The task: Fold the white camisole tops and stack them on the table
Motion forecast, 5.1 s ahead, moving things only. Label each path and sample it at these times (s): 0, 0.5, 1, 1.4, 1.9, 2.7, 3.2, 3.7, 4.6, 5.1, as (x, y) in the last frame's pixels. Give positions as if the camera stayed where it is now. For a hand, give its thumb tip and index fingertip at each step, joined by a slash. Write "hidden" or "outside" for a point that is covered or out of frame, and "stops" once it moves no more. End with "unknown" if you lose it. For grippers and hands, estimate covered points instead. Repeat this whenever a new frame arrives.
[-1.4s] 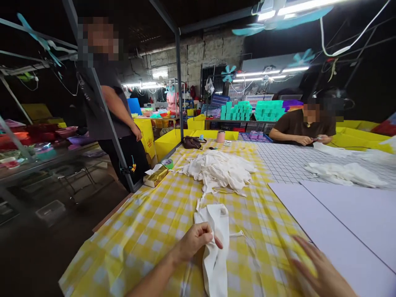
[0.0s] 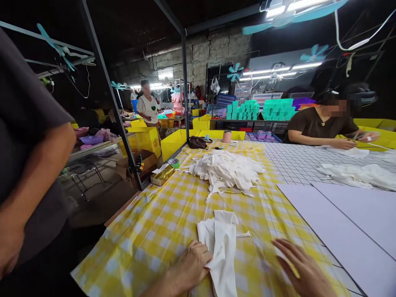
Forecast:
white camisole top: (222, 250) (236, 259) (255, 268) (275, 295) (264, 273) (249, 272) (249, 281) (233, 246) (255, 240) (256, 201)
left hand: (212, 268)/(213, 269) (211, 234)/(211, 242) (211, 218)/(215, 212) (255, 280)/(246, 274) (222, 206)/(218, 202) (231, 255)/(230, 260) (254, 247)/(265, 231) (220, 190)/(225, 188) (197, 167)/(199, 170) (189, 174)/(188, 177)
right hand: (276, 258)/(269, 242) (234, 245)/(240, 258) (263, 232)/(266, 237) (288, 265)/(295, 264) (295, 234)/(292, 228) (263, 262)/(265, 268) (267, 242)/(266, 246) outside (337, 265)/(347, 281) unknown

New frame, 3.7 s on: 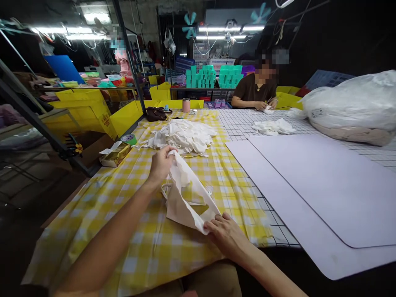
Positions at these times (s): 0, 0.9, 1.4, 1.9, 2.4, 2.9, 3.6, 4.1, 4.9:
white camisole top: (187, 198) (198, 187) (200, 156) (193, 197) (188, 226) (188, 225) (189, 226) stops
left hand: (173, 155)/(178, 153) (144, 136)/(146, 139) (131, 144)/(132, 148) unknown
right hand: (207, 235)/(207, 233) (245, 185)/(251, 193) unknown

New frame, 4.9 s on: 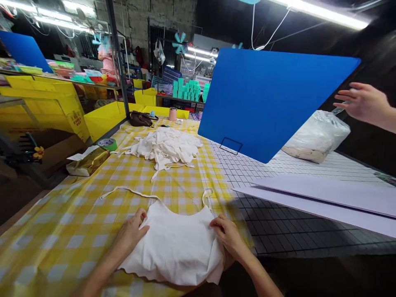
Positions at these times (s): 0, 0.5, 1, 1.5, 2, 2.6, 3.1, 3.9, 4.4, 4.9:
white camisole top: (178, 245) (177, 244) (176, 241) (177, 241) (173, 241) (184, 222) (182, 222) (182, 215) stops
left hand: (145, 225)/(146, 220) (150, 224)/(155, 220) (146, 223)/(149, 220) (147, 224)/(149, 219) (150, 212)/(151, 212) (147, 204)/(153, 197) (146, 225)/(145, 208) (148, 200)/(146, 204) (146, 231)/(141, 226) (139, 232)/(138, 226)
right hand: (216, 226)/(210, 229) (243, 212)/(245, 204) (299, 223)/(306, 223) (275, 217)/(274, 215) (224, 226)/(231, 243) (217, 200)/(218, 205) (211, 223)/(214, 211) (215, 201)/(213, 204) (217, 234)/(213, 226) (217, 229)/(215, 225)

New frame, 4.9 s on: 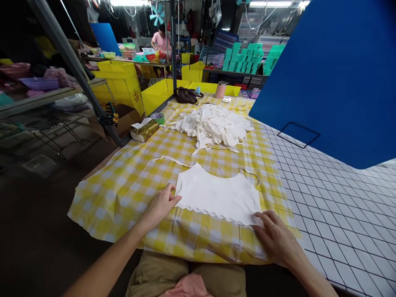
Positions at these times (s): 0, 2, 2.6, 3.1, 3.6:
white camisole top: (218, 196) (267, 225) hidden (218, 214) (215, 195)
left hand: (178, 197)/(177, 192) (318, 202)/(286, 196) unknown
right hand: (256, 223)/(253, 219) (260, 216)/(259, 200) unknown

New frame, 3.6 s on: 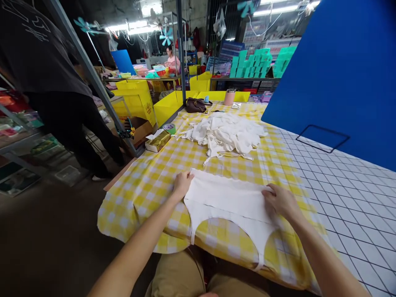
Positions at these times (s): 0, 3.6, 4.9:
left hand: (192, 176)/(192, 178) (259, 233)/(260, 214) (244, 212)/(245, 212)

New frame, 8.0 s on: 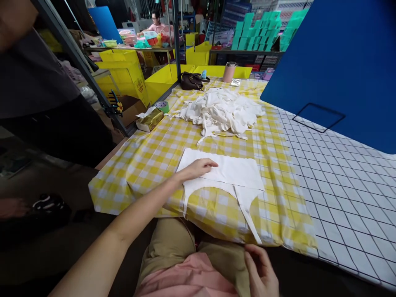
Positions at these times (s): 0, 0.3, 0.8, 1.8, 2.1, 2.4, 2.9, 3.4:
left hand: (211, 170)/(219, 168) (193, 177)/(202, 172) (193, 184)/(204, 173) (234, 186)/(238, 191) (224, 178)/(225, 190) (219, 179)/(222, 192) (202, 175)/(202, 175) (203, 171)/(203, 173)

